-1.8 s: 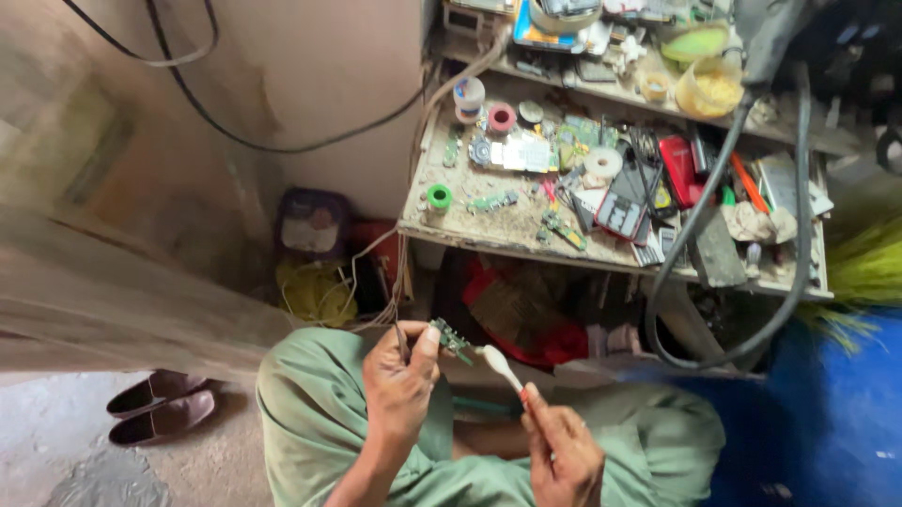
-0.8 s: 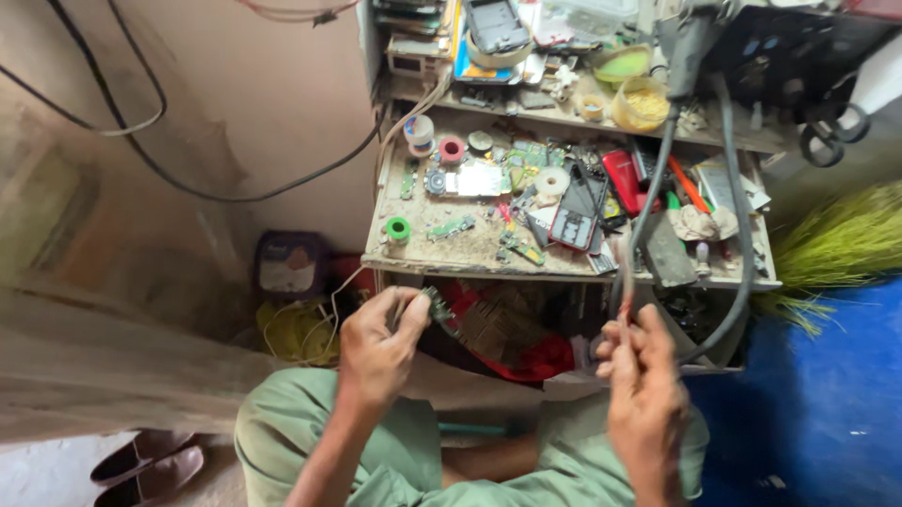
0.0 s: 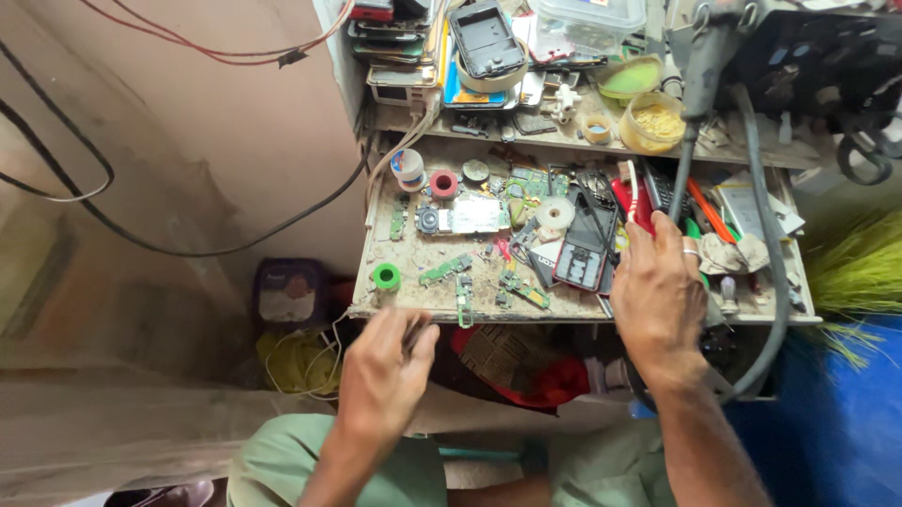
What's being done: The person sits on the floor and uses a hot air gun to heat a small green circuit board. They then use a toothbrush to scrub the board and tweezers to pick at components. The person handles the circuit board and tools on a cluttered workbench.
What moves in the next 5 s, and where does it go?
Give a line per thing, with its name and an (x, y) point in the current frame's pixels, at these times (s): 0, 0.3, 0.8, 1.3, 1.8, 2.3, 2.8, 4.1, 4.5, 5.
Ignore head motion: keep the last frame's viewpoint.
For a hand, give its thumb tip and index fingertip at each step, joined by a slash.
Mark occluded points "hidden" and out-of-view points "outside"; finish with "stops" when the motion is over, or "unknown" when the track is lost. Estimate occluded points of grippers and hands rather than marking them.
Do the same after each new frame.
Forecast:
small green circuit board: (464, 299) (464, 299) (464, 299) (458, 287) (461, 277) stops
red and white toothbrush: (633, 204) (630, 225) stops
metal tweezers: (413, 334) (447, 339) (499, 348) (531, 302) (524, 311) (514, 309) stops
left hand: (433, 331)/(422, 320) (424, 379)/(425, 356) (475, 378)/(452, 328) (451, 310)/(443, 295) (454, 303)/(444, 286) (456, 312)/(443, 284) stops
right hand: (626, 254)/(633, 226) (593, 284)/(599, 263) (514, 387)/(510, 359) (531, 313)/(534, 300) (510, 307)/(514, 297) (503, 304)/(506, 295) stops

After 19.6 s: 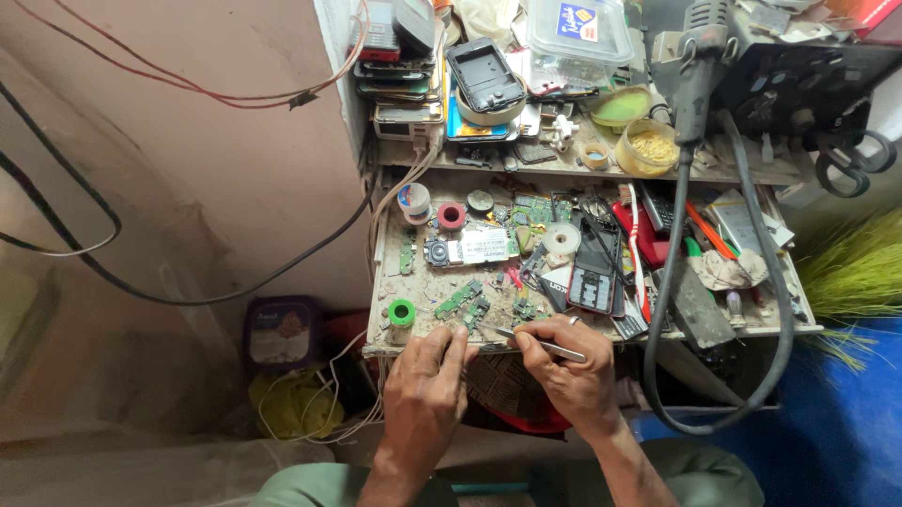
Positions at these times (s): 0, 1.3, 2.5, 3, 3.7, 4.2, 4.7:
metal tweezers: (537, 344) (536, 343) (539, 325) (535, 335) stops

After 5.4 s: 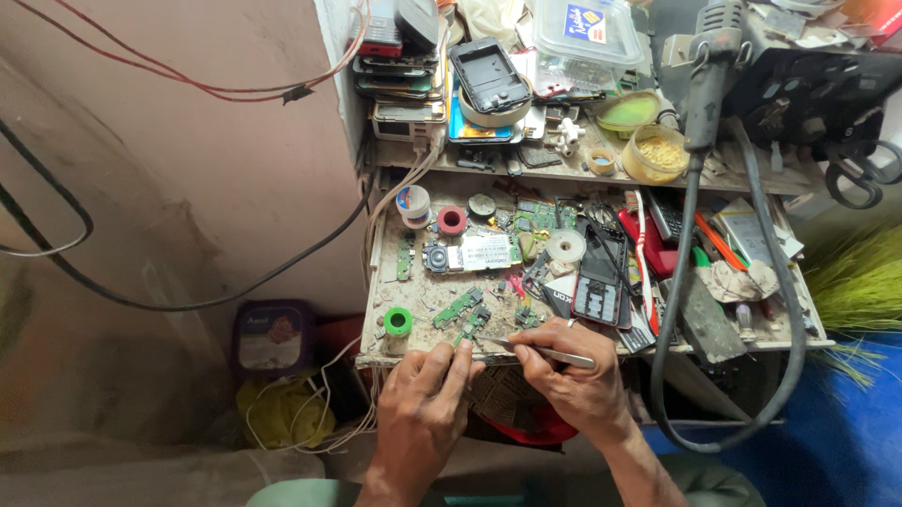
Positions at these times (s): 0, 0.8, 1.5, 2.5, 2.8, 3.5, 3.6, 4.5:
small green circuit board: (474, 324) (475, 322) (475, 322) (476, 328) (473, 322) (475, 337) (474, 348) (466, 394)
red and white toothbrush: (643, 259) (643, 259) (643, 259) (643, 259) (643, 259) (663, 238) (656, 244) (555, 470)
metal tweezers: (540, 351) (543, 349) (539, 350) (548, 328) (584, 283) (546, 298) stops
left hand: (477, 371)/(466, 341) (479, 370)/(466, 341) (478, 370)/(465, 342) (475, 366)/(463, 342) (471, 343)/(456, 333) (470, 366)/(466, 367) (472, 378)/(468, 366) (462, 436)/(466, 404)
right hand: (522, 349)/(516, 338) (525, 347)/(519, 337) (524, 346)/(517, 335) (541, 335)/(534, 321) (570, 296)/(562, 277) (641, 256)/(651, 262) (636, 267)/(650, 280) (581, 492)/(577, 463)

